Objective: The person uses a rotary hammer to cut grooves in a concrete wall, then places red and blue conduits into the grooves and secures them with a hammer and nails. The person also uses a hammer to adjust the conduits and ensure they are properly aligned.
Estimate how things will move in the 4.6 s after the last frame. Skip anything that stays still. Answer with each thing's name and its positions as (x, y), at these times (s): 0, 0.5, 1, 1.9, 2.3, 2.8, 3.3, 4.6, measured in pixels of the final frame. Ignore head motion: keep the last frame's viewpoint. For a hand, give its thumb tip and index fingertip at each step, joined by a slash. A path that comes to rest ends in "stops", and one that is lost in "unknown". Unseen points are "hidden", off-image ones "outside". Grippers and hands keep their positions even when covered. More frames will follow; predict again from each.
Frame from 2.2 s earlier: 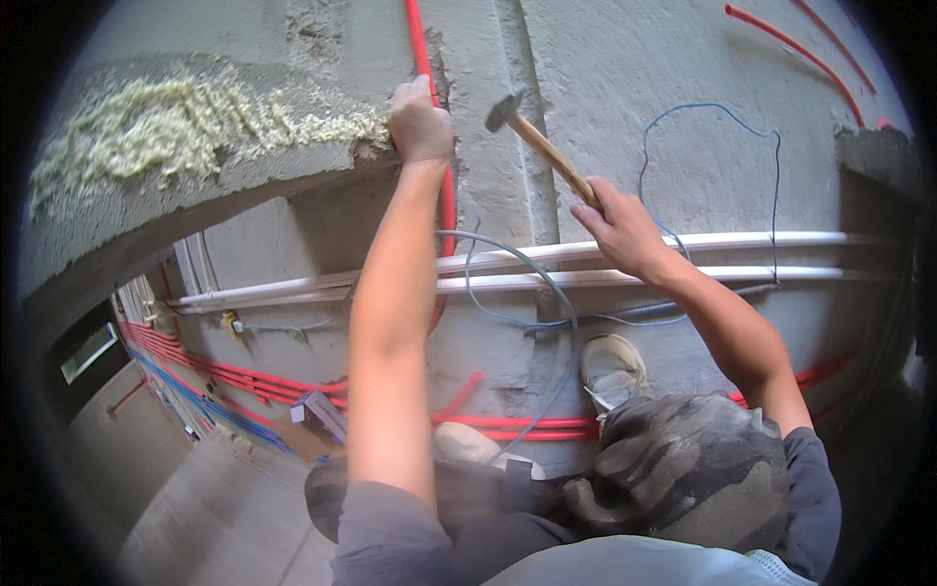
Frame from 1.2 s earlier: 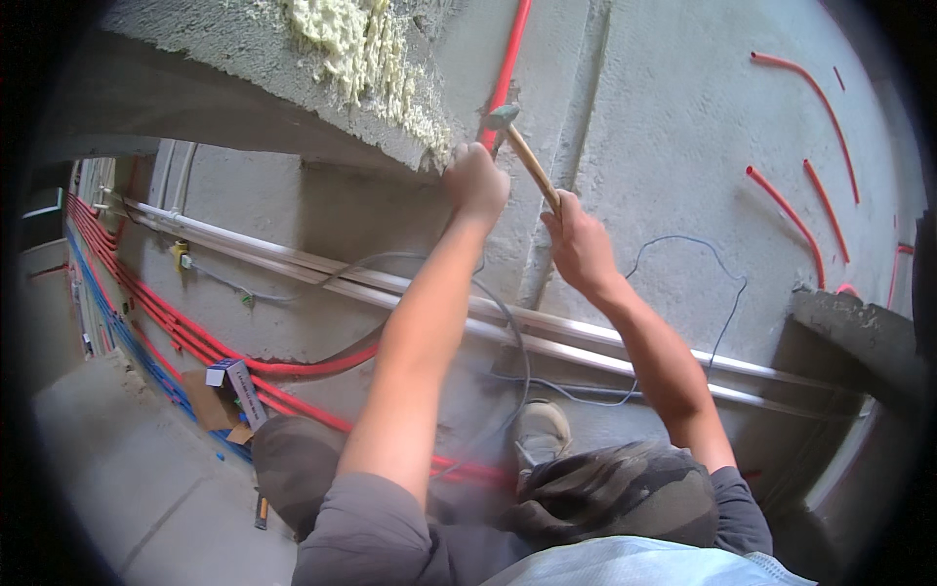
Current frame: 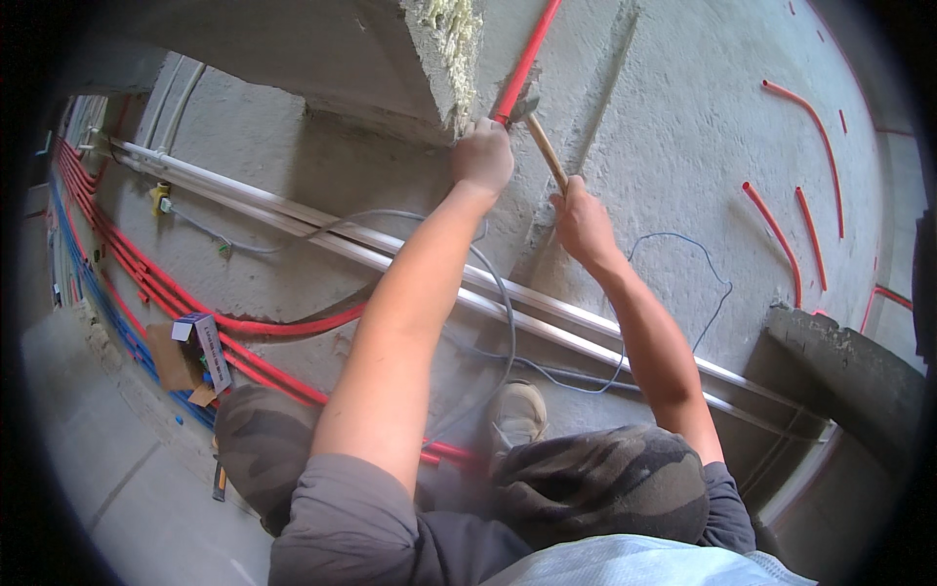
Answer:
wooden-handled hammer: (545, 146) (542, 152) (608, 153) (638, 213) stops
grey and orange rotary hammer: (221, 476) (221, 476) (221, 476) (221, 476) (221, 476) (221, 476) (230, 523) hidden
left hand: (500, 140)/(497, 137) (497, 140)/(496, 136) (484, 177)/(479, 166) (324, 378)/(323, 370) (290, 425)/(283, 418) (252, 475)/(251, 476) (224, 538)/(223, 539) (778, 395)/(761, 349)
right hand: (555, 196)/(569, 193) (552, 197)/(566, 196) (607, 205)/(618, 198) (499, 314)/(485, 287) (449, 353)/(428, 328) (597, 500)/(608, 479) (669, 522)/(675, 505) (865, 169)/(851, 169)

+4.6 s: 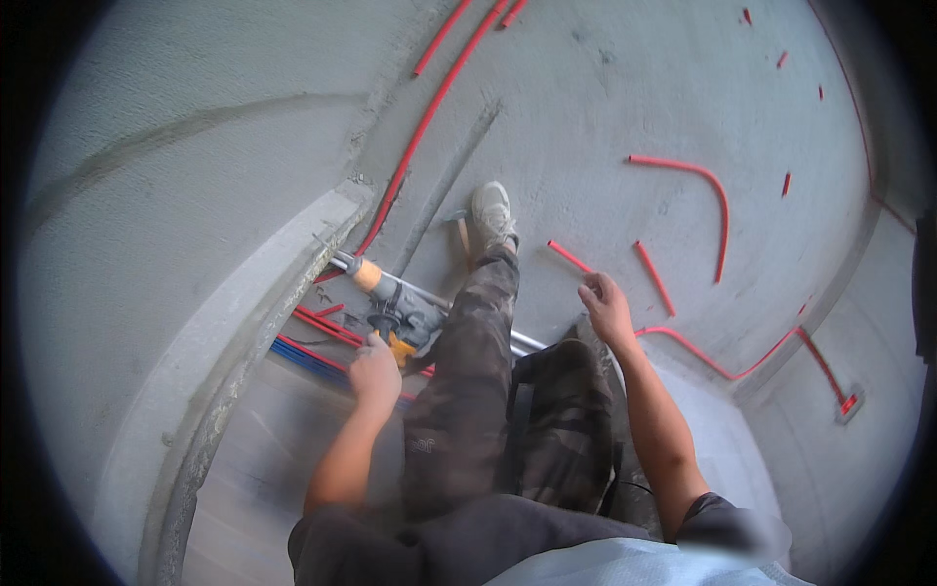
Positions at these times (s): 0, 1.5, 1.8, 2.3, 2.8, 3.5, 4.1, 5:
grey and orange rotary hammer: (398, 312) (512, 121) (510, 87) (502, 71) (490, 75) (465, 63) (451, 71) (456, 75)
left hand: (382, 353)/(374, 343) (499, 147)/(497, 145) (479, 122)/(487, 134) (460, 109)/(474, 124) (465, 111)/(478, 118) (457, 105)/(472, 111) (454, 106)/(471, 113) (463, 104)/(473, 109)
right hand: (581, 290)/(587, 281) (508, 135)/(491, 105) (495, 104)/(492, 91) (481, 80)/(480, 68) (466, 93)/(466, 82) (438, 80)/(436, 72) (411, 97)/(415, 88) (428, 104)/(433, 84)

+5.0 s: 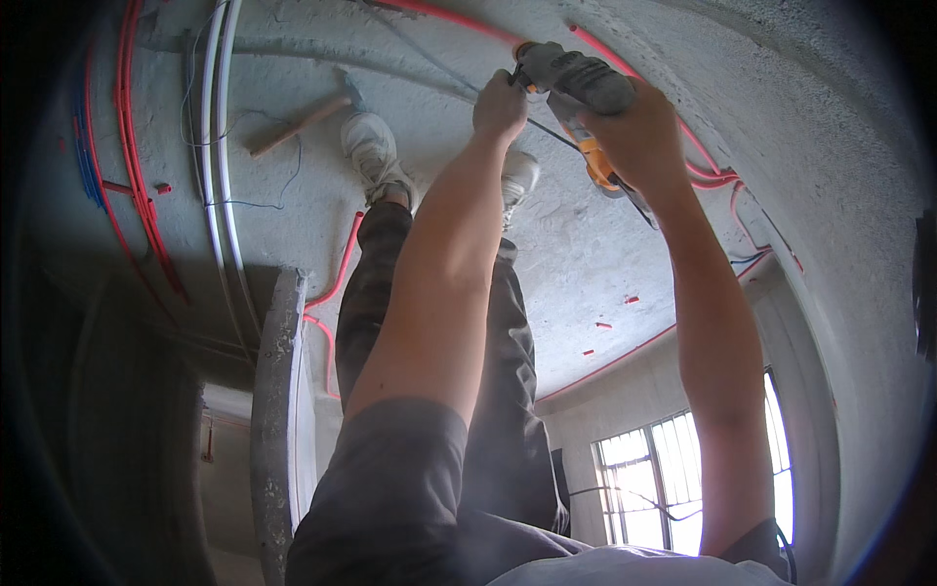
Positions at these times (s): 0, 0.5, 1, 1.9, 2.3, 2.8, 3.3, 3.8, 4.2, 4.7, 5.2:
wooden-handled hammer: (305, 122) (305, 122) (305, 122) (305, 122) (339, 112) (326, 39) (351, 42) (342, 53) stops
grey and orange rotary hammer: (583, 100) (571, 97) (609, 138) (169, 217) (172, 229) (146, 219) stops
left hand: (521, 81)/(510, 88) (512, 84)/(506, 85) (537, 109)/(516, 114) (190, 266)/(188, 264) (187, 271)/(192, 274) (183, 230)/(172, 230) unknown
right hand: (579, 106)/(599, 105) (563, 106)/(586, 102) (622, 161)/(643, 137) (310, 131)/(316, 121) (347, 109)/(336, 101) (290, 71)/(285, 61) (319, 38)/(306, 33) (449, 131)/(444, 117) (396, 118)/(392, 108) (278, 32)/(298, 2) outside

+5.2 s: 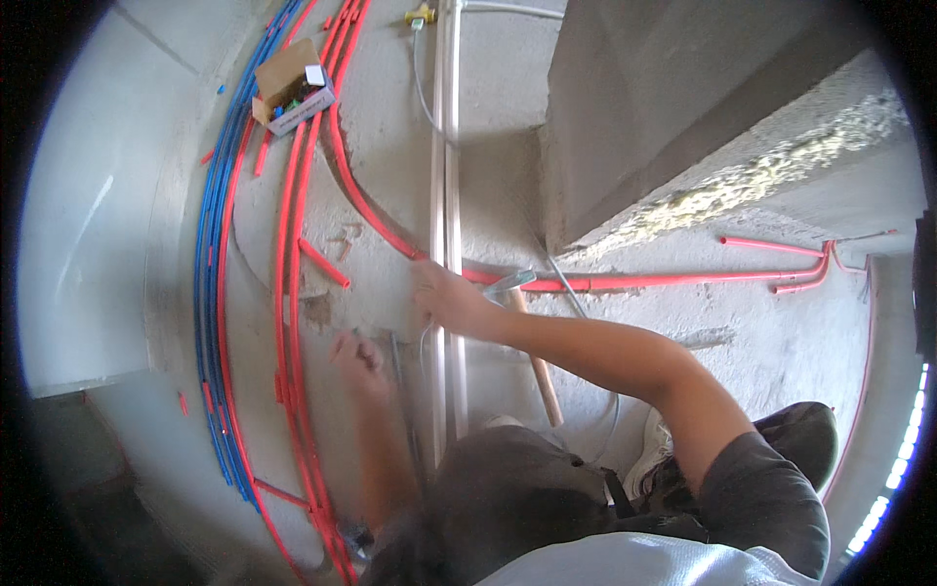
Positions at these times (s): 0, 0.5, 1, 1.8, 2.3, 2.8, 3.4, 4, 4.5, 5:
wooden-handled hammer: (536, 357) (536, 357) (519, 341) (688, 361) (676, 366) (670, 363) (680, 335) (674, 332) (681, 319) (710, 328)
left hand: (354, 328)/(359, 343) (426, 334)/(425, 339) (447, 352)/(442, 332) (708, 290)/(712, 289) (690, 280)/(691, 282) (689, 281)/(692, 282) (691, 277)/(703, 262) (678, 273)/(688, 266) (680, 271)/(691, 269) (498, 391)/(499, 387)
right hand: (412, 281)/(410, 279) (447, 276)/(446, 240) (530, 361)/(535, 337) (718, 379)/(715, 376) (714, 366)/(711, 374) (712, 360)/(706, 359) (713, 340)/(713, 330) (706, 341)/(713, 323) (709, 342)/(718, 320) (707, 346)/(712, 333)

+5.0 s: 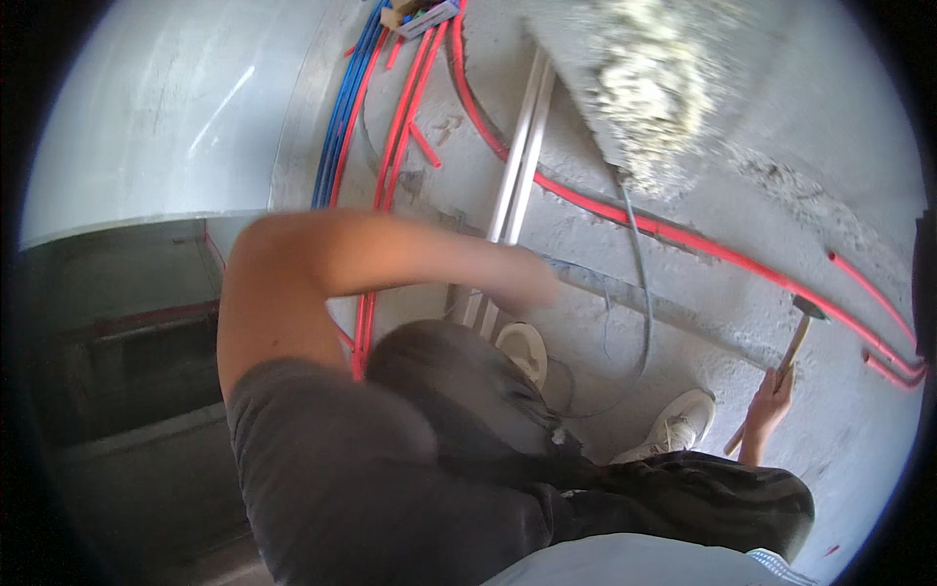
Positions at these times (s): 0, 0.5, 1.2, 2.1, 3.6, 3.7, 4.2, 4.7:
wooden-handled hammer: (788, 360) (769, 362) (818, 356) (813, 391) (798, 344) (807, 343) (830, 332) (831, 358)
left hand: (523, 299)/(530, 298) (455, 136)/(451, 137) (763, 278)/(773, 276) (775, 282)/(778, 283) (774, 280)/(782, 268) (772, 281)/(779, 270) (768, 279)/(774, 271) (776, 285)/(780, 276)
right hand: (768, 372)/(781, 362) (757, 370)/(765, 362) (788, 343)/(794, 339) (781, 373)/(778, 374) (768, 359)/(792, 338) (776, 356)/(801, 337) (802, 348)/(827, 324) (794, 368)/(820, 350)

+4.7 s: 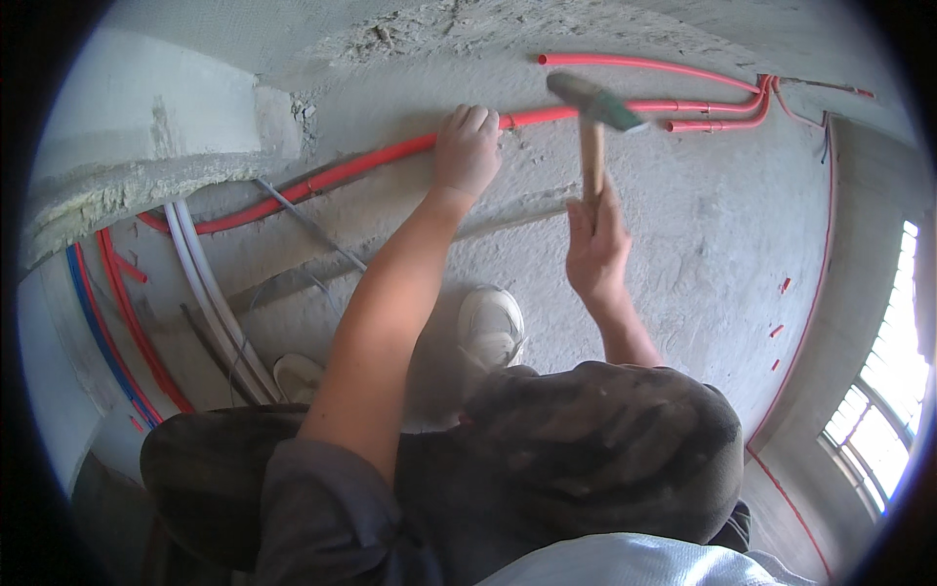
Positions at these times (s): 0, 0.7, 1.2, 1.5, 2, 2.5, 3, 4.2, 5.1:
wooden-handled hammer: (593, 173) (548, 178) (555, 243) (560, 272) (553, 290) stops
left hand: (498, 132)/(495, 121) (492, 128)/(490, 123) (414, 161)/(415, 158) (219, 322)/(219, 318) (329, 395)/(321, 389) (358, 389)/(342, 375) (331, 383)/(328, 384) (297, 566)/(304, 566) outside
right hand: (568, 203)/(589, 164) (540, 211)/(558, 175) (550, 269)/(564, 245) (566, 296)/(574, 274) (516, 295)/(511, 272) (487, 301)/(468, 293) (552, 336)/(549, 315) outside/(617, 556) (801, 487)/(789, 467)

